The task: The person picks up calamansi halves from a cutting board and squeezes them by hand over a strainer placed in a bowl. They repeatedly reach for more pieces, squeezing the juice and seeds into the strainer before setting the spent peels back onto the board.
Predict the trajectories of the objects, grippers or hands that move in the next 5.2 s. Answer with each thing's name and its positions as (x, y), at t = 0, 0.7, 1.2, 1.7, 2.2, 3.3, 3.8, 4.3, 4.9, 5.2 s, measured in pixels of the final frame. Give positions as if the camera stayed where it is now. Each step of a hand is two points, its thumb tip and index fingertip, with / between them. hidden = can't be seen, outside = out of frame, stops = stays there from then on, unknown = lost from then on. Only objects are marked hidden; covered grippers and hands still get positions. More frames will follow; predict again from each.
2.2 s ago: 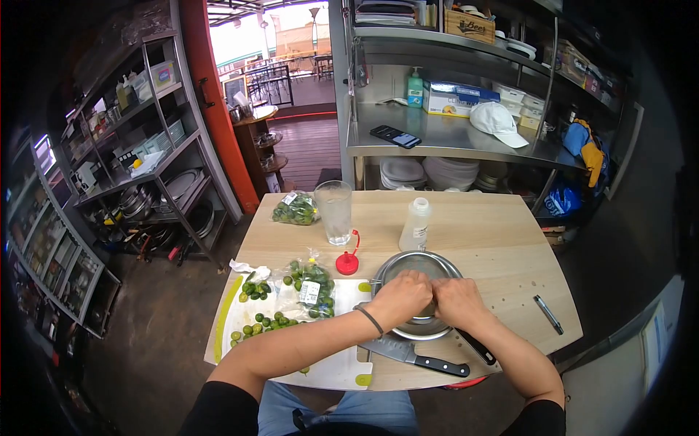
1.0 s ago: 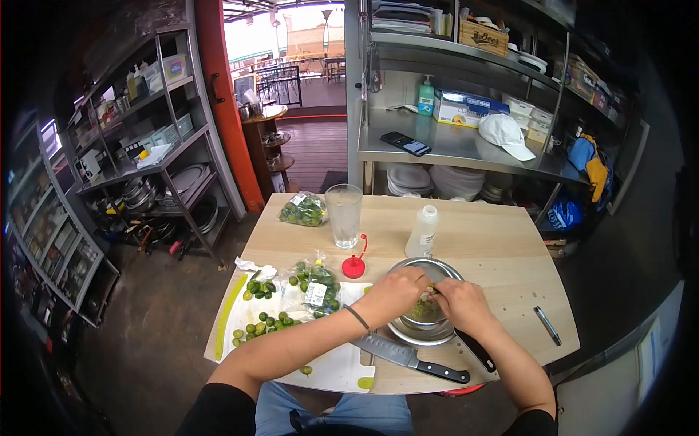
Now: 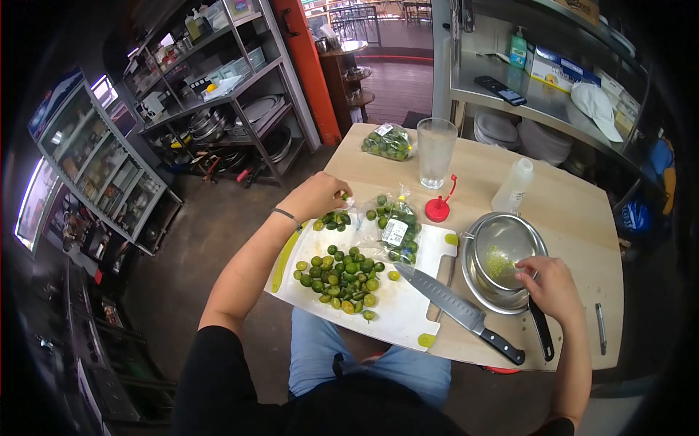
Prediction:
calamansi half: (379, 267) (379, 267) (380, 266) (380, 268) (422, 238) (508, 253) hidden hidden (512, 232) (515, 240)
calamansi half: (393, 276) (393, 276) (389, 298) (437, 273) (494, 237) (517, 252) (519, 249) (522, 247) stops
left hand: (346, 203)/(348, 192) (371, 260)/(372, 245) (381, 271)/(375, 261) (378, 272)/(377, 262) (417, 243)/(433, 229) (502, 250)/(501, 246) (505, 241)/(507, 240) (505, 237)/(514, 236) (511, 234)/(515, 228) (506, 238)/(515, 233)
right hand: (521, 273)/(523, 267) (410, 285)/(412, 275) (390, 304)/(392, 295) (397, 296)/(397, 292) (496, 245)/(497, 231) (522, 256)/(524, 252) (522, 253)/(526, 250) (529, 250)/(528, 247) stops

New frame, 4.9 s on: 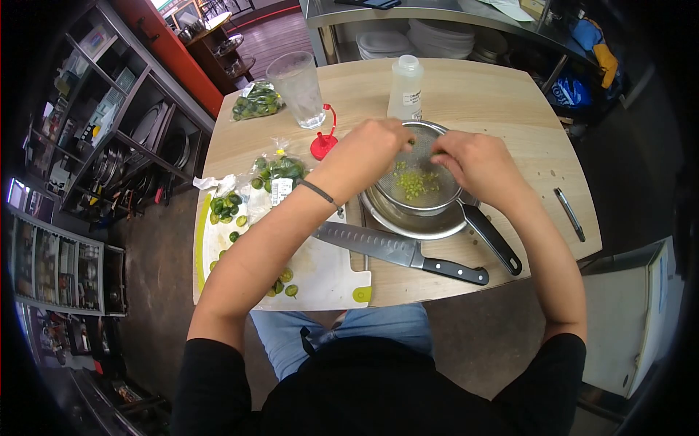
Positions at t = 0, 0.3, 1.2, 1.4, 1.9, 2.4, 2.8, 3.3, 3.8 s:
calamansi half: (412, 142) (418, 150) (411, 151) (342, 176) (221, 229) hidden hidden hidden hidden
calamansi half: (436, 152) (433, 151) (430, 155) (420, 176) (240, 214) hidden hidden hidden hidden
calamansi half: hidden hidden hidden hidden (232, 237) (231, 237) (232, 234) (322, 186) (411, 162)
calamansi half: hidden hidden hidden hidden hidden hidden (252, 232) (381, 155) (429, 163)
left hand: (409, 145)/(412, 136) (405, 151)/(415, 142) (408, 158)/(408, 150) (366, 194)/(369, 183) (221, 232)/(218, 223) (231, 240)/(229, 229) (231, 240)/(232, 229) (322, 196)/(326, 175) (411, 168)/(411, 153)
right hand: (438, 154)/(440, 147) (438, 152)/(439, 147) (435, 157)/(439, 152) (423, 174)/(427, 170) (242, 219)/(242, 210) (250, 227)/(254, 224) (255, 230)/(254, 222) (382, 167)/(375, 150) (435, 169)/(437, 165)

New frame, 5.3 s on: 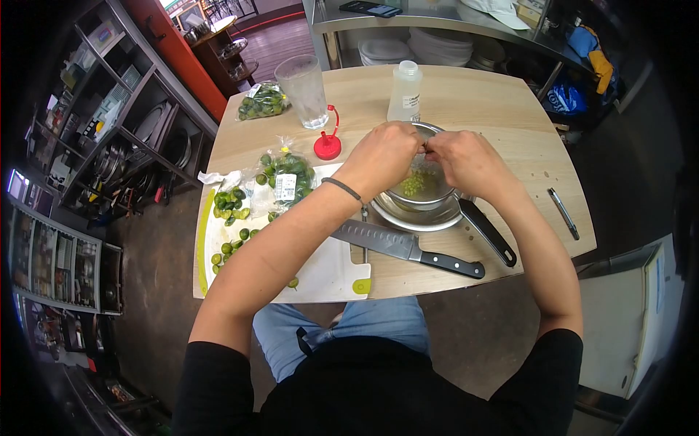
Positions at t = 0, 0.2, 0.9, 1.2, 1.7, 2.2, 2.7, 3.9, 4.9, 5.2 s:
calamansi half: hidden (423, 142) (421, 143) (338, 161) (227, 195) hidden hidden hidden hidden hidden
calamansi half: (426, 149) (429, 145) (434, 137) (428, 163) (240, 196) hidden hidden hidden hidden hidden
calamansi half: hidden hidden hidden hidden (239, 235) (239, 235) (245, 231) (420, 158) hidden hidden
calamansi half: hidden hidden hidden hidden (260, 219) (260, 221) (266, 213) (429, 158) hidden hidden
left hand: (404, 148)/(415, 144) (408, 141)/(418, 138) (415, 147)/(412, 142) (394, 162)/(393, 152) (225, 198)/(225, 189) (232, 225)/(230, 215) (244, 235)/(244, 224) (414, 162)/(410, 154) (408, 147)/(416, 144) (408, 134)/(418, 130)
right hand: (439, 153)/(437, 151) (442, 152)/(437, 148) (437, 139)/(436, 135) (430, 168)/(433, 160) (240, 203)/(243, 192) (274, 216)/(269, 212) (273, 216)/(266, 214) (432, 162)/(437, 162) (441, 151)/(440, 150) (446, 142)/(441, 140)

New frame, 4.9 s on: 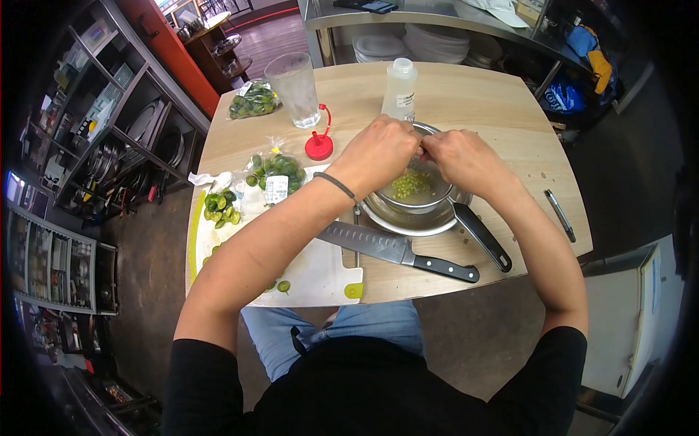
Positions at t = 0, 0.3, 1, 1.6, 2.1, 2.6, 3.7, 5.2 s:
calamansi half: hidden hidden (413, 146) (426, 106) (238, 142) (208, 211) hidden hidden
calamansi half: hidden hidden (423, 151) (442, 112) (348, 159) (219, 202) hidden hidden
calamansi half: hidden hidden hidden hidden hidden hidden (249, 234) (405, 156)
calamansi half: hidden hidden hidden hidden hidden (258, 233) (289, 232) (415, 156)
left hand: (401, 149)/(410, 145) (401, 136)/(412, 132) (392, 147)/(403, 137) (408, 120)/(419, 112) (243, 147)/(242, 132) (208, 217)/(206, 208) (236, 242)/(244, 232) (400, 158)/(395, 156)
right hand: (435, 153)/(434, 152) (440, 144)/(435, 142) (433, 153)/(430, 152) (438, 122)/(438, 118) (353, 162)/(352, 150) (230, 203)/(228, 195) (297, 235)/(288, 226) (425, 160)/(424, 158)

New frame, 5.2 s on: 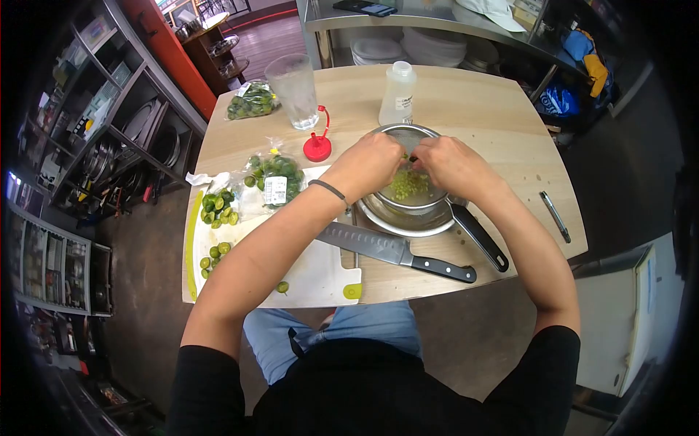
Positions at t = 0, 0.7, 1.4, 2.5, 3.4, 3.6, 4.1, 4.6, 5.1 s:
calamansi half: (404, 158) (411, 146) (418, 136) (393, 188) hidden hidden (415, 140) (222, 177) (205, 209)
calamansi half: (414, 158) (424, 151) (422, 143) (420, 165) (427, 161) (434, 142) (430, 139) (322, 169) (228, 203)
left hand: (399, 160)/(394, 158) (402, 145)/(406, 139) (399, 139)/(410, 136) (383, 147)/(386, 143) (392, 189)/(391, 173) (381, 182)/(384, 168) (407, 152)/(406, 145) (225, 180)/(226, 170) (208, 213)/(204, 204)
right hand: (423, 162)/(423, 160) (432, 152)/(429, 148) (435, 147)/(430, 146) (417, 162)/(421, 156) (433, 165)/(433, 157) (434, 149)/(436, 143) (433, 142)/(431, 135) (326, 175)/(322, 164) (232, 204)/(229, 195)

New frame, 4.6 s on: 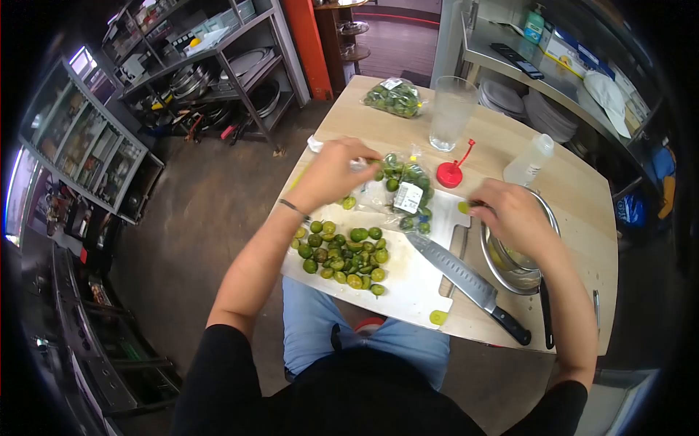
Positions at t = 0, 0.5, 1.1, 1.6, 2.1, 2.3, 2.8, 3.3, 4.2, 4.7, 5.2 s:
calamansi half: (374, 162) (324, 180) hidden hidden hidden hidden hidden hidden hidden hidden hidden
calamansi half: (475, 204) (362, 188) hidden hidden hidden hidden hidden hidden hidden hidden hidden
calamansi half: hidden hidden hidden (363, 233) (380, 204) (444, 209) (529, 223) (531, 224) (541, 212) (542, 210) (547, 208)
calamansi half: (358, 234) (358, 234) (368, 217) (536, 218) (527, 231) (529, 231) (537, 228) (542, 229) (545, 223) (549, 220) (549, 217)
left hand: (375, 167)/(377, 157) (326, 186)/(325, 175) (351, 229)/(351, 214) (364, 237)/(367, 222) (377, 210)/(383, 196) (441, 215)/(451, 199) (523, 223)/(527, 216) (520, 220)/(521, 218) (529, 204)/(534, 202) (540, 209)/(538, 202) (532, 206)/(538, 206)
right hand: (476, 210)/(476, 199) (366, 191)/(363, 181) (368, 226)/(366, 211) (536, 222)/(526, 215) (526, 234)/(531, 229) (526, 233)/(533, 229) (536, 232)/(544, 230) (542, 233)/(546, 230) (541, 226)/(549, 225) (547, 224)/(553, 224) (551, 223)/(553, 218)

